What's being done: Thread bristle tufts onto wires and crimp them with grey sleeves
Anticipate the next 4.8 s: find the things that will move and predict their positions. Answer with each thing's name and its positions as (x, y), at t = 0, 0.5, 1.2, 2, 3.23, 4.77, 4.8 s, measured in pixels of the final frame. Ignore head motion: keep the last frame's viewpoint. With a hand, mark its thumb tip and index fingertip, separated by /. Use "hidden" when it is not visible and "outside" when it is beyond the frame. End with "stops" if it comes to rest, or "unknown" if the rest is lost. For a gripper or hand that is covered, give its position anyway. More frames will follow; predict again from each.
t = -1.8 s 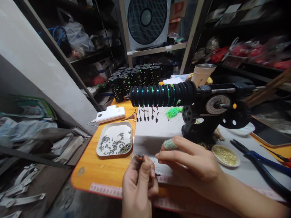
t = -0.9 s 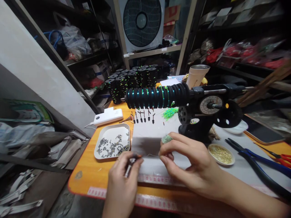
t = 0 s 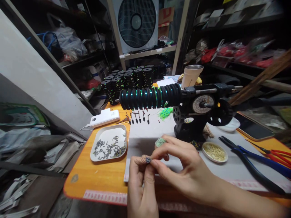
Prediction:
thin wire bundle with dark beads: (148, 160) (132, 161) (134, 163) (145, 163) (138, 167) hidden hidden
left hand: (149, 160)/(152, 164) (135, 163)/(139, 172) (136, 164)/(135, 171) (150, 165)/(147, 168) (139, 167)/(141, 173) unknown
right hand: (155, 160)/(154, 166) (154, 156)/(148, 162) (153, 167)/(150, 171) (153, 162)/(149, 165) (152, 164)/(148, 171) (157, 158)/(147, 165) (157, 158)/(147, 165)

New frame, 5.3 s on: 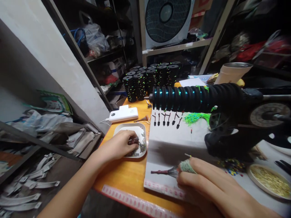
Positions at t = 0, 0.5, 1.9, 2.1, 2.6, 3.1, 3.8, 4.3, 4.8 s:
thin wire bundle with dark beads: (132, 140) (132, 137) (141, 145) (156, 172) (162, 176) (165, 187) (163, 173) hidden hidden
small grey sleeve piece: hidden hidden (148, 148) (169, 178) (176, 183) (183, 186) (181, 151) (180, 131) (192, 135)
left hand: (137, 145)/(137, 146) (136, 139)/(137, 143) (149, 147)/(150, 145) (173, 177)/(168, 171) (184, 184)/(175, 176) (190, 189)/(178, 186) (177, 179)/(172, 182) unknown
right hand: (194, 195)/(182, 189) (187, 181)/(185, 194) (192, 182)/(188, 193) (193, 190)/(202, 203) (194, 196)/(208, 209) (189, 185)/(180, 188) (210, 207)/(190, 194) (196, 173)/(178, 156) (188, 202)/(184, 208)

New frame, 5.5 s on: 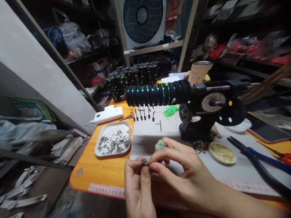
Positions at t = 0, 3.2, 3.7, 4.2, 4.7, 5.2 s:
thin wire bundle with dark beads: (143, 162) (123, 164) (151, 156) (125, 162) (136, 154) (144, 162)
bristle bundle with dark red stem: (148, 161) (148, 161) (148, 161) (148, 161) (143, 155) (150, 162)
small grey sleeve piece: (159, 125) (156, 119) stops
left hand: (144, 164)/(146, 165) (131, 163)/(136, 162) (164, 159)/(161, 167) (136, 165)/(137, 169) (144, 153)/(142, 156) (156, 159)/(149, 162)
right hand: (155, 161)/(151, 169) (164, 123)/(162, 125) (164, 198)/(169, 204) (166, 175)/(158, 173) (162, 154)/(158, 158) (158, 158)/(153, 161)

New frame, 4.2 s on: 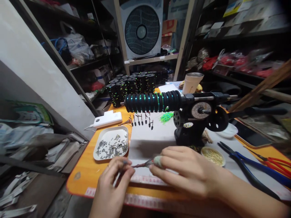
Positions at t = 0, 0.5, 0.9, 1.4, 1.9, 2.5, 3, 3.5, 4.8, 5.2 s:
thin wire bundle with dark beads: (123, 165) (133, 157) (141, 164) (126, 163) (132, 168) (129, 169) (131, 170) (133, 172) (147, 164) (140, 164)
bristle bundle with dark red stem: (143, 165) (140, 157) (146, 162) (136, 165) (143, 172) (138, 172) (139, 172) (141, 171) hidden (142, 162)
left hand: (133, 168)/(134, 172) (141, 156)/(139, 159) (152, 160)/(145, 164) (138, 161)/(138, 164) (143, 167)/(143, 170) (141, 168)/(140, 174) unknown
right hand: (160, 174)/(153, 174) (157, 156)/(153, 159) (153, 160)/(148, 162) (157, 164)/(151, 169) (156, 161)/(155, 170) (158, 160)/(151, 163) (155, 167)/(148, 169) (159, 169)/(154, 175) (154, 161)/(149, 166) (155, 165)/(152, 171)

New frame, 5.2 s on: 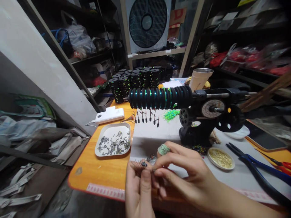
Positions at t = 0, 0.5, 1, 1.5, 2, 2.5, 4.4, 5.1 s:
thin wire bundle with dark beads: (144, 163) (137, 164) (121, 176) (119, 132) (119, 135) (133, 162) hidden hidden
small grey sleeve piece: hidden hidden hidden hidden (129, 137) (151, 164) hidden (163, 151)
left hand: (146, 166)/(148, 172) (142, 168)/(145, 178) (126, 174)/(131, 183) (125, 134)/(123, 137) (131, 138)/(128, 140) (154, 164)/(142, 167) unknown
right hand: (161, 165)/(157, 173) (160, 163)/(152, 167) (163, 172)/(156, 180) (163, 166)/(157, 175) (164, 163)/(162, 171) (162, 169)/(164, 174) (174, 122)/(165, 121) (153, 185)/(153, 184)

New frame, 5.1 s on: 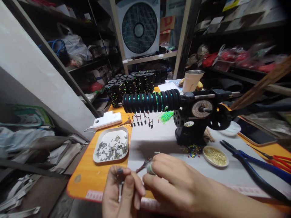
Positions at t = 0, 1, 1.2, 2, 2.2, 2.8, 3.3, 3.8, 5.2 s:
thin wire bundle with dark beads: hidden (127, 170) (125, 171) (130, 178) (132, 180) (117, 179) (105, 179) hidden (142, 170)
bristle bundle with dark red stem: (143, 167) (143, 167) (143, 167) (143, 167) (143, 167) (143, 167) (143, 167) (144, 161) (149, 171)
right hand: (148, 187)/(149, 186) (153, 167)/(148, 175) (153, 166)/(147, 175) (154, 166)/(149, 174) (154, 167)/(150, 178) (151, 173)/(146, 182) (158, 165)/(152, 171) (157, 156)/(156, 162) (154, 168)/(155, 177)

